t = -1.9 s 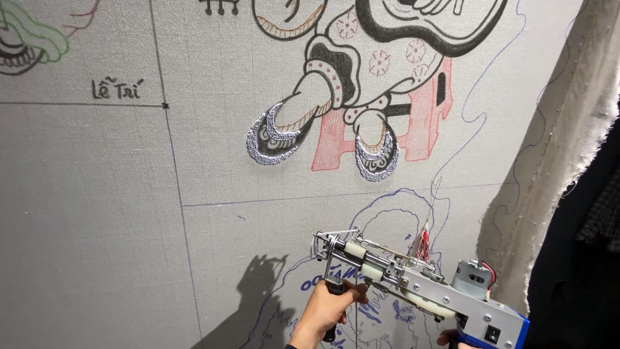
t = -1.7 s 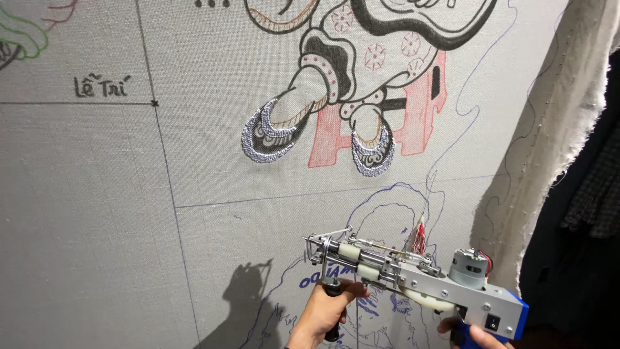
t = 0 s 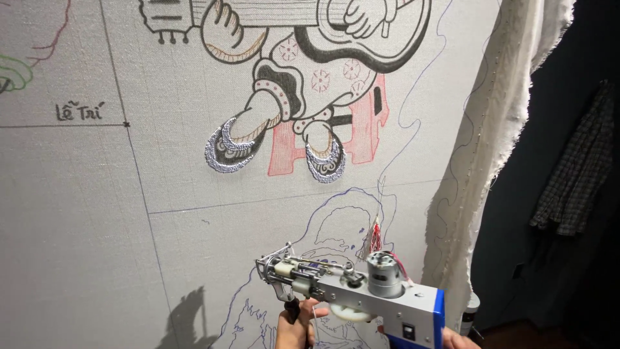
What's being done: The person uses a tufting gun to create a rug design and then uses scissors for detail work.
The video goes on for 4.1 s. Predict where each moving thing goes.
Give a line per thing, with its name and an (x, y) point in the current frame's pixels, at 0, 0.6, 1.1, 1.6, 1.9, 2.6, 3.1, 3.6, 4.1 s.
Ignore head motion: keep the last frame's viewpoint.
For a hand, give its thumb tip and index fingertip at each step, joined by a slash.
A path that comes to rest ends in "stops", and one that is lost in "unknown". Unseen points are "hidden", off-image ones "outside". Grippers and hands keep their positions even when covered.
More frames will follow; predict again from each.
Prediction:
tufting gun: (356, 296) (352, 288) (348, 294) (336, 300) (333, 330) outside outside outside outside
left hand: (308, 299)/(316, 305) (311, 302)/(319, 303) (316, 307)/(321, 311) (299, 324)/(309, 334) outside outside outside outside outside

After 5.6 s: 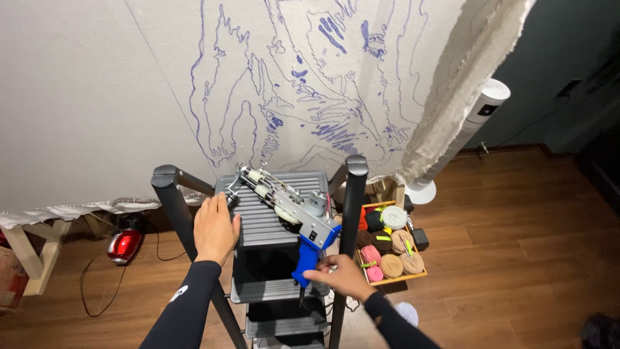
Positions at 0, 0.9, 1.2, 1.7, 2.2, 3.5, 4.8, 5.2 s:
tufting gun: (291, 213) (281, 197) stops
pale lavender-blue yarn ball: (406, 314) (406, 314) (406, 314) (406, 314) (406, 314) (523, 204) (526, 232) (575, 219)
left hand: (238, 215)/(224, 194) (434, 319)/(421, 306) (392, 299)/(383, 288) (444, 302)/(445, 301) (422, 275)/(418, 256) (508, 218)/(483, 193) (492, 229)/(479, 228) (529, 226)/(509, 211)
right hand: (311, 273)/(320, 271) (493, 242)/(475, 240) (532, 281)/(540, 286) (480, 274)/(486, 280) (430, 282)/(439, 267) (501, 238)/(499, 222) (519, 265)/(509, 273) (557, 236)/(550, 246)

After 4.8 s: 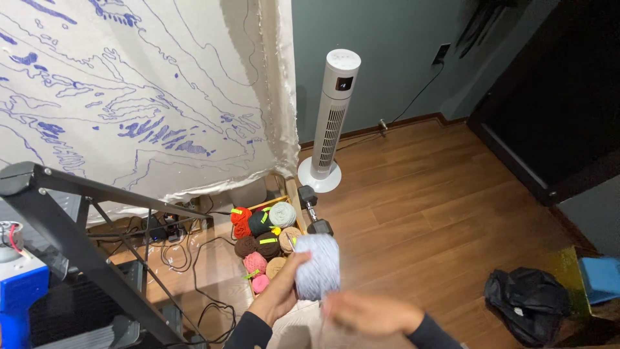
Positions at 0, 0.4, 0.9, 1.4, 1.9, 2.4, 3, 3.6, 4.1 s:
pale lavender-blue yarn ball: (317, 267) (341, 249) (393, 257) (412, 289) (402, 304) (499, 277) outside outside outside
left hand: (309, 257)/(315, 250) (343, 248)/(337, 225) (402, 252)/(398, 228) (429, 292)/(440, 268) (415, 303)/(436, 281) (498, 246)/(536, 267) outside outside outside
right hand: (334, 302)/(333, 310) (369, 257)/(368, 270) (428, 253)/(425, 259) (476, 273)/(473, 278) (471, 297)/(467, 300) outside/(500, 341) outside outside outside

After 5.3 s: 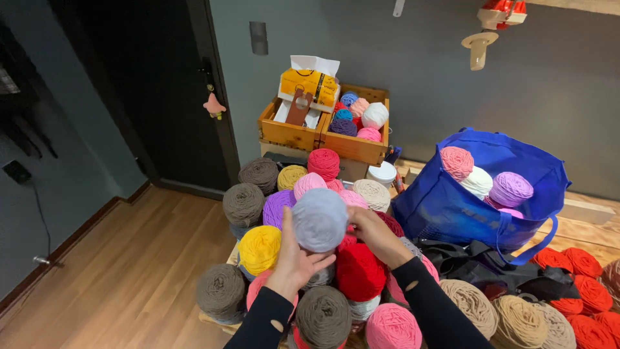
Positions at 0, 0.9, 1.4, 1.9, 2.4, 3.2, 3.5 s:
pale lavender-blue yarn ball: (320, 219) (384, 210) hidden hidden hidden hidden hidden
left hand: (285, 212)/(313, 223) (124, 305)/(138, 304) outside outside outside outside outside
right hand: (347, 220)/(341, 222) (204, 252)/(198, 246) outside outside outside outside outside

